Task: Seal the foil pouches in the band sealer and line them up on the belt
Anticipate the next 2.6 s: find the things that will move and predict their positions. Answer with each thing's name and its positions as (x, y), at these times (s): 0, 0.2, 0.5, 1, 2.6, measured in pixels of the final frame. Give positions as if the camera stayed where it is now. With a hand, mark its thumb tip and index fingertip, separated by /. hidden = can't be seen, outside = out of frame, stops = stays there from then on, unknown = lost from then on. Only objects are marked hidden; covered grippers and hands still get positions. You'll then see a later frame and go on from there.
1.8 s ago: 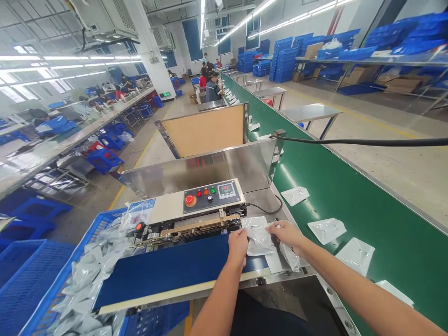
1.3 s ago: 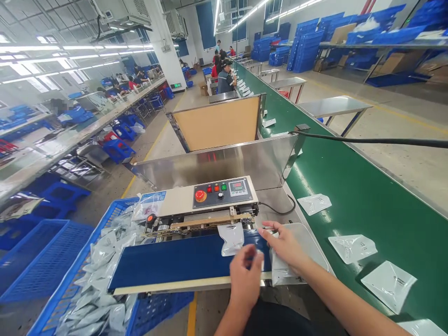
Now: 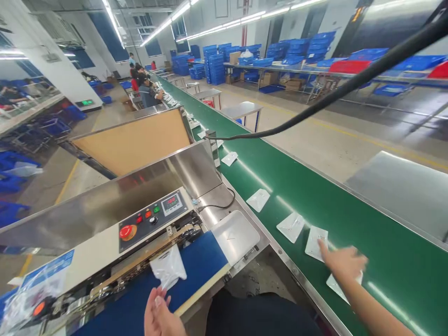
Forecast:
white foil pouch: (342, 285) (343, 282) (339, 270) hidden (229, 252)
white foil pouch: (316, 243) (316, 243) (322, 248) (236, 248) (192, 259)
left hand: (159, 293)/(156, 288) (177, 277)/(175, 272) (200, 263)/(199, 258) (230, 247)/(236, 249) (174, 268)/(178, 266)
right hand: (305, 230)/(319, 231) (343, 260)/(342, 256) (325, 238)/(328, 244) unknown

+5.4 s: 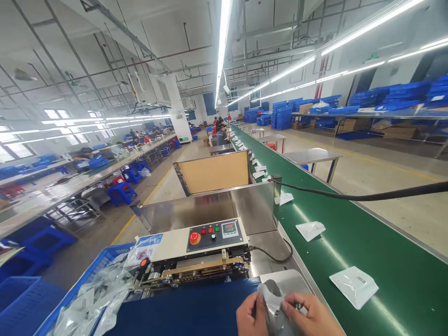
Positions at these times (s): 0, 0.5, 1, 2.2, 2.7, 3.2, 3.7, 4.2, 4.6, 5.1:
white foil pouch: hidden (299, 317) (277, 317) (245, 286) (207, 290) (207, 290) (207, 290) hidden hidden hidden
white foil pouch: (275, 310) (255, 285) (226, 287) (155, 281) (155, 281) hidden hidden hidden hidden hidden
white foil pouch: (354, 286) (354, 286) (354, 286) (354, 286) (349, 286) (346, 286) (294, 289) (274, 297) (238, 284) (203, 291)
white foil pouch: (310, 230) (310, 230) (310, 230) (310, 230) (310, 230) (310, 230) (310, 230) (310, 230) (310, 230) outside
left hand: (261, 290)/(271, 303) (254, 269)/(257, 282) (219, 277)/(222, 282) (234, 274)/(239, 283) (198, 311)/(196, 308) (201, 327)/(201, 329) (287, 291)/(286, 287) (263, 283)/(267, 302) (229, 276)/(232, 281) (215, 305)/(217, 304)
right hand: (280, 298)/(286, 312) (269, 271)/(277, 281) (249, 270)/(255, 279) (255, 268)/(259, 279) unknown

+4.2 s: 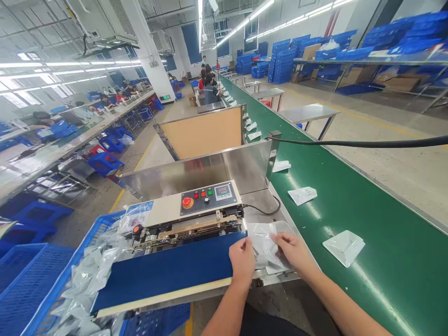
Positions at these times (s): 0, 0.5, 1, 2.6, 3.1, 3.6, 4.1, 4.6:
white foil pouch: (265, 247) (231, 239) (198, 247) hidden hidden hidden hidden hidden
white foil pouch: (344, 247) (344, 247) (352, 262) (214, 245) (214, 245) (214, 245) hidden hidden
white foil pouch: (302, 195) (302, 195) (302, 195) (302, 195) (291, 208) (278, 222) (263, 239) (252, 248)
white foil pouch: (281, 166) (281, 166) (281, 166) (281, 166) (271, 160) (260, 153) (259, 229) (228, 237)
left hand: (253, 235)/(256, 248) (222, 233)/(225, 235) (210, 258)/(212, 254) (186, 260)/(186, 259) unknown
right hand: (268, 235)/(275, 247) (243, 224)/(248, 233) (354, 241)/(358, 254) (323, 203)/(341, 210) unknown

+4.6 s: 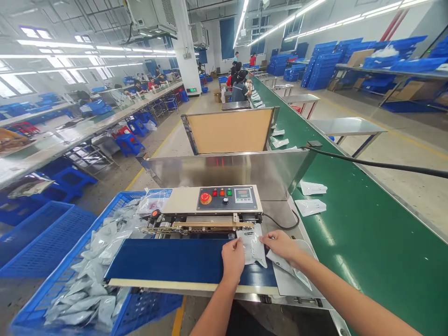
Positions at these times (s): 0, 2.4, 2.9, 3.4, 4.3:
white foil pouch: (290, 269) (208, 207) (208, 207) (208, 207) hidden
white foil pouch: (310, 206) hidden hidden (335, 242) (334, 297)
white foil pouch: (313, 189) (313, 189) (313, 189) (334, 210) (296, 244)
left hand: (244, 235)/(245, 250) (204, 307)/(213, 297) (236, 252)/(234, 251) (223, 252)/(220, 254) (267, 242)/(264, 259)

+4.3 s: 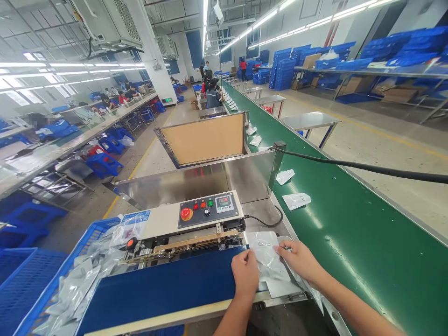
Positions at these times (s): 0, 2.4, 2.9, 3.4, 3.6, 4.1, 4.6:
white foil pouch: (315, 294) (128, 271) (128, 271) (128, 271) (128, 271) hidden hidden
white foil pouch: (296, 201) hidden hidden (300, 244) (302, 292) (287, 279) hidden
white foil pouch: (285, 176) (285, 176) (279, 186) (271, 198) (268, 239) (248, 258) (210, 269)
left hand: (253, 249)/(252, 267) (165, 286)/(165, 288) unknown

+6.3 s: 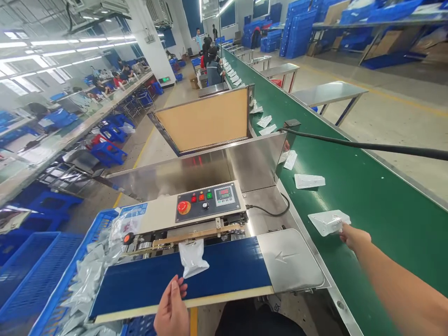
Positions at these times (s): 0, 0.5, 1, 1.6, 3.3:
white foil pouch: hidden (304, 207) (285, 268) (245, 252) hidden
white foil pouch: (309, 181) (309, 181) (309, 181) (309, 181) (295, 194)
left hand: (175, 279)/(177, 276) (240, 250)/(239, 243) (272, 254)/(273, 267) (236, 239)/(239, 246) (242, 245)/(244, 242)

